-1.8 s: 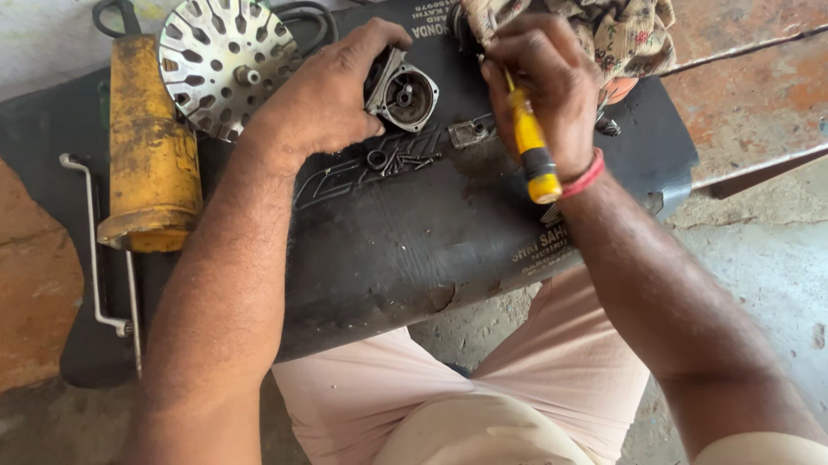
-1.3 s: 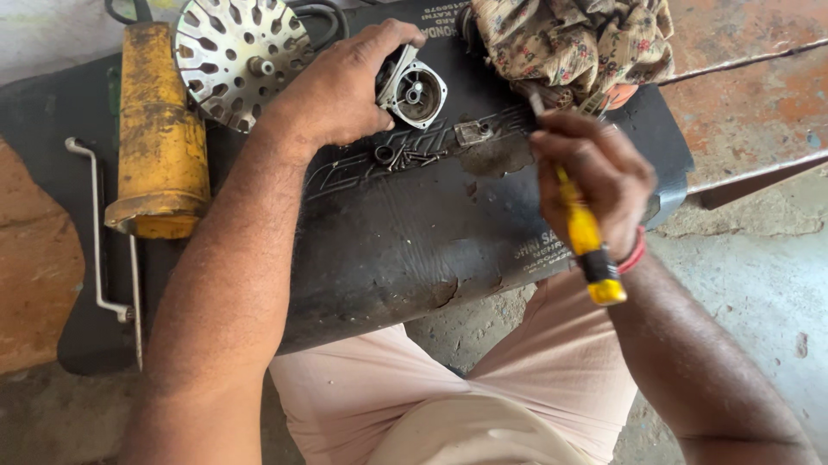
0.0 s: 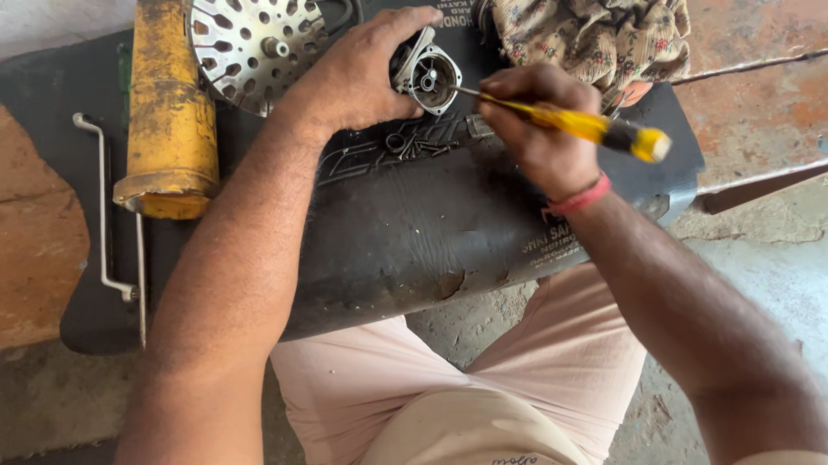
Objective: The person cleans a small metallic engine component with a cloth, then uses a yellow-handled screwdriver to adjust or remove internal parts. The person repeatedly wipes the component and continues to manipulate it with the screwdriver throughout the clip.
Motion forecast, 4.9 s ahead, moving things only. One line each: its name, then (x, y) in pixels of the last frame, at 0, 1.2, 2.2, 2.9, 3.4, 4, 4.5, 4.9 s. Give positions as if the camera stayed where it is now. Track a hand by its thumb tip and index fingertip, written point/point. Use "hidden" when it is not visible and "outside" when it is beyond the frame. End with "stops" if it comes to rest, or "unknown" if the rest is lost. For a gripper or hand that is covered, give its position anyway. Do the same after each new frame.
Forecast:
yellow-handled screwdriver: (549, 115) (525, 94) (524, 105) (511, 117) (514, 117) (537, 86) (533, 75) (543, 77)
left hand: (423, 112)/(437, 9) (427, 107)/(439, 6) (428, 109)/(444, 6) (427, 107)/(440, 7) (427, 110)/(442, 6) (430, 106)/outside (427, 110)/outside (429, 109)/outside
right hand: (490, 103)/(502, 89) (459, 81)/(469, 77) (459, 87)/(468, 81) (462, 103)/(464, 96) (456, 92)/(461, 86) (465, 72)/(476, 65) stops

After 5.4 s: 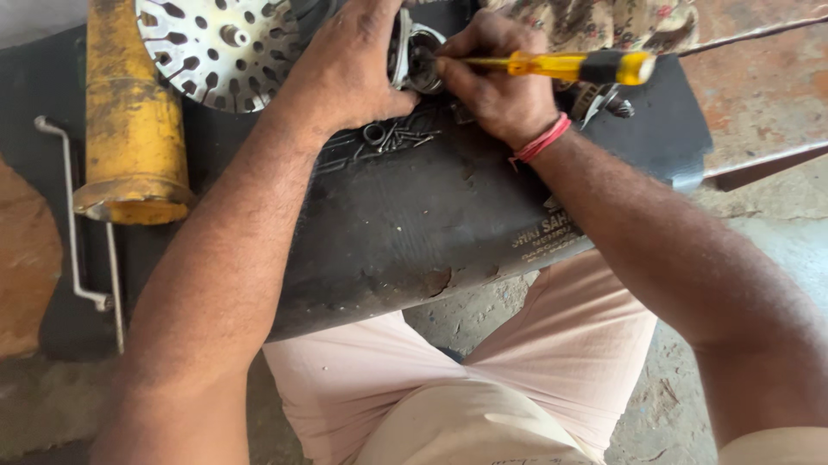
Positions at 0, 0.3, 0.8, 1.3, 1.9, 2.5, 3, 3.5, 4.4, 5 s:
yellow-handled screwdriver: (523, 63) (522, 63) (513, 67) (515, 76) (517, 70) (520, 68) (517, 73) (509, 76) (533, 38) (514, 55)

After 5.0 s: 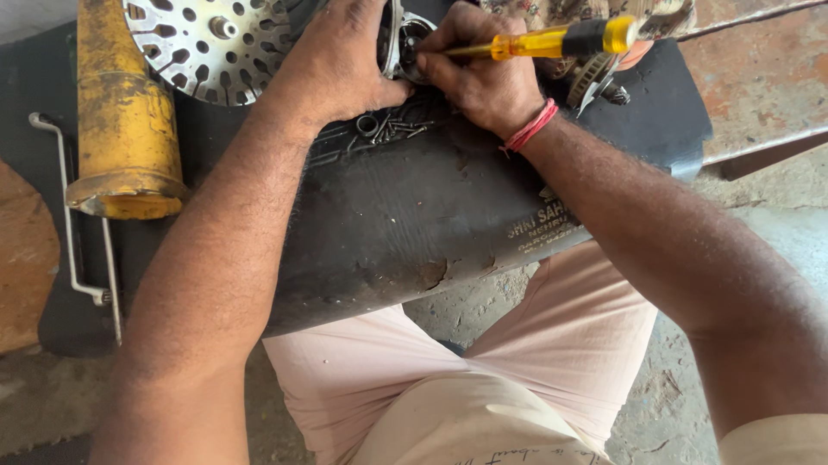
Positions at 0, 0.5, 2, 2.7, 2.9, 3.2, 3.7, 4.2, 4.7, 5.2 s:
yellow-handled screwdriver: (507, 46) (517, 39) (522, 37) (522, 31) (526, 36) (529, 30) (519, 45) (518, 46) (603, 38) (508, 148)
right hand: (425, 55)/(435, 46) (428, 51)/(435, 47) (429, 46)/(436, 41) (428, 50)/(435, 44) (431, 43)/(441, 39) (429, 49)/(439, 42) (432, 50)/(440, 46) (431, 52)/(441, 47) outside (494, 115)/(513, 92)

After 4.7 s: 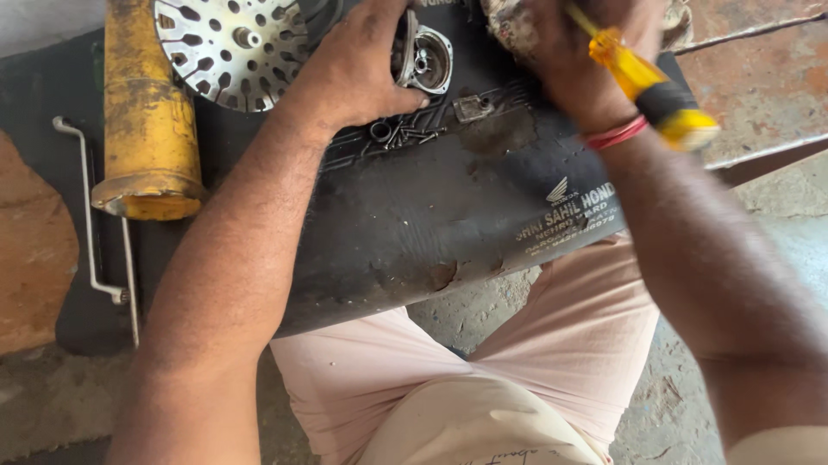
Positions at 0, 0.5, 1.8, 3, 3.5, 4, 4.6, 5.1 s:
small metal gear housing: (423, 58) (422, 59) (422, 63) (405, 57) (405, 50) (404, 52) (409, 56) (413, 51)
yellow-handled screwdriver: (608, 49) (516, 153) hidden (709, 19) stops
beige floral cloth: (530, 23) (530, 23) hidden (553, 23) (551, 33) (554, 22) (569, 28) (564, 13)
left hand: (421, 100)/outside (426, 103)/outside (417, 112)/(412, 3) (410, 105)/(407, 11) (412, 99)/outside (412, 99)/outside (411, 99)/outside (414, 98)/outside
right hand: (514, 6)/(526, 13) (503, 122)/(520, 101) unknown

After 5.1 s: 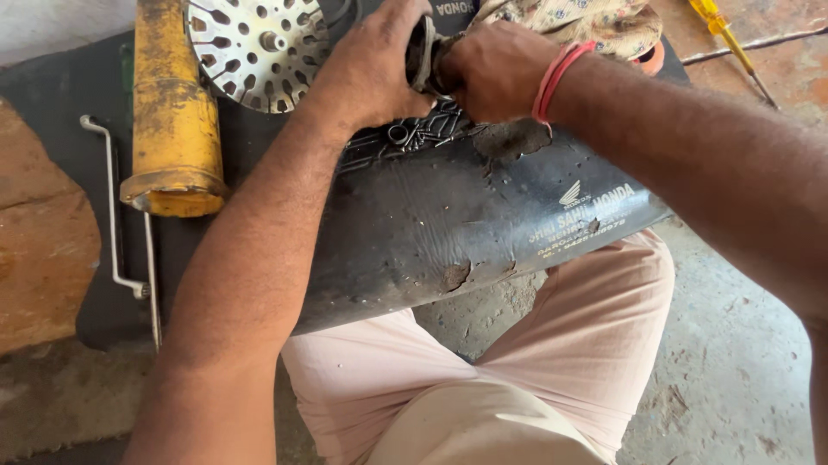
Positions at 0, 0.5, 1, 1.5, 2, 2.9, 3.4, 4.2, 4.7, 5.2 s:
small metal gear housing: (426, 59) (425, 63) (429, 65) (421, 63) (426, 61) (437, 69) (440, 64) (435, 42) (426, 27) (418, 28)
yellow-handled screwdriver: (718, 27) (718, 27) (718, 27) (718, 27) (718, 27) (718, 27) (729, 29) (617, 37) outside (487, 23)
beige floral cloth: (576, 23) (569, 34) (580, 27) (569, 42) (586, 34) (615, 33) (645, 19) stops
left hand: (426, 104)/(425, 4) (427, 109)/(430, 4) (427, 109)/outside (425, 108)/outside (422, 106)/(425, 1) (426, 104)/outside (429, 104)/(438, 1) (445, 103)/outside (447, 82)/outside (444, 75)/outside
right hand: (471, 86)/(451, 85) (464, 71)/(450, 59) (471, 91)/(455, 85) (454, 82)/(443, 77) (438, 64)/(444, 56) (653, 40)/(662, 26) (751, 66)/(764, 52) (488, 46)/(502, 30) (457, 16)/(464, 12) (447, 42)/(462, 40)

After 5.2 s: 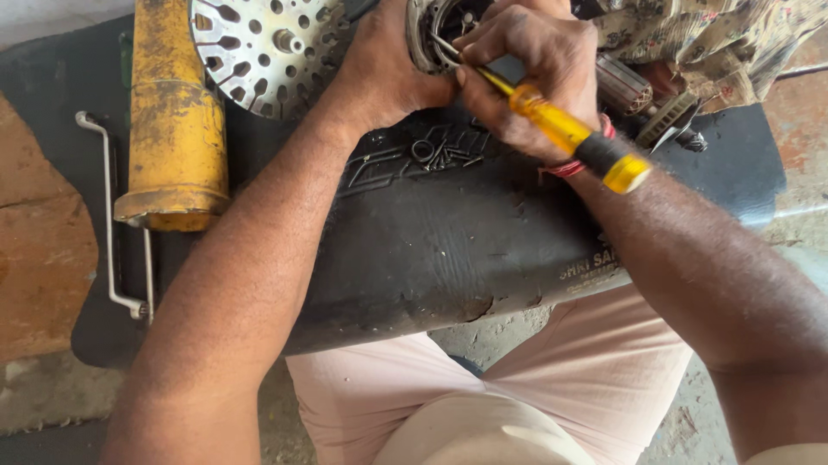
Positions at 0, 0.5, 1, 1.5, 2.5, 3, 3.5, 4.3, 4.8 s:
yellow-handled screwdriver: (528, 102) (547, 96) (556, 82) (567, 64) (574, 80) (558, 81) (556, 87) (562, 59) (593, 48)
left hand: (466, 84)/outside (465, 89)/outside (461, 91)/(440, 8) (460, 89)/(442, 13) (461, 89)/(443, 17) (459, 86)/(441, 18) (458, 89)/(439, 9) (459, 68)/outside (452, 76)/outside
right hand: (471, 56)/(488, 56) (480, 73)/(486, 68) (478, 65)/(490, 65) (478, 56)/(487, 55) (481, 46)/(486, 44) (475, 49)/(478, 44) (488, 53)/(486, 48) (496, 59)/(487, 53) (488, 64)/(488, 54)

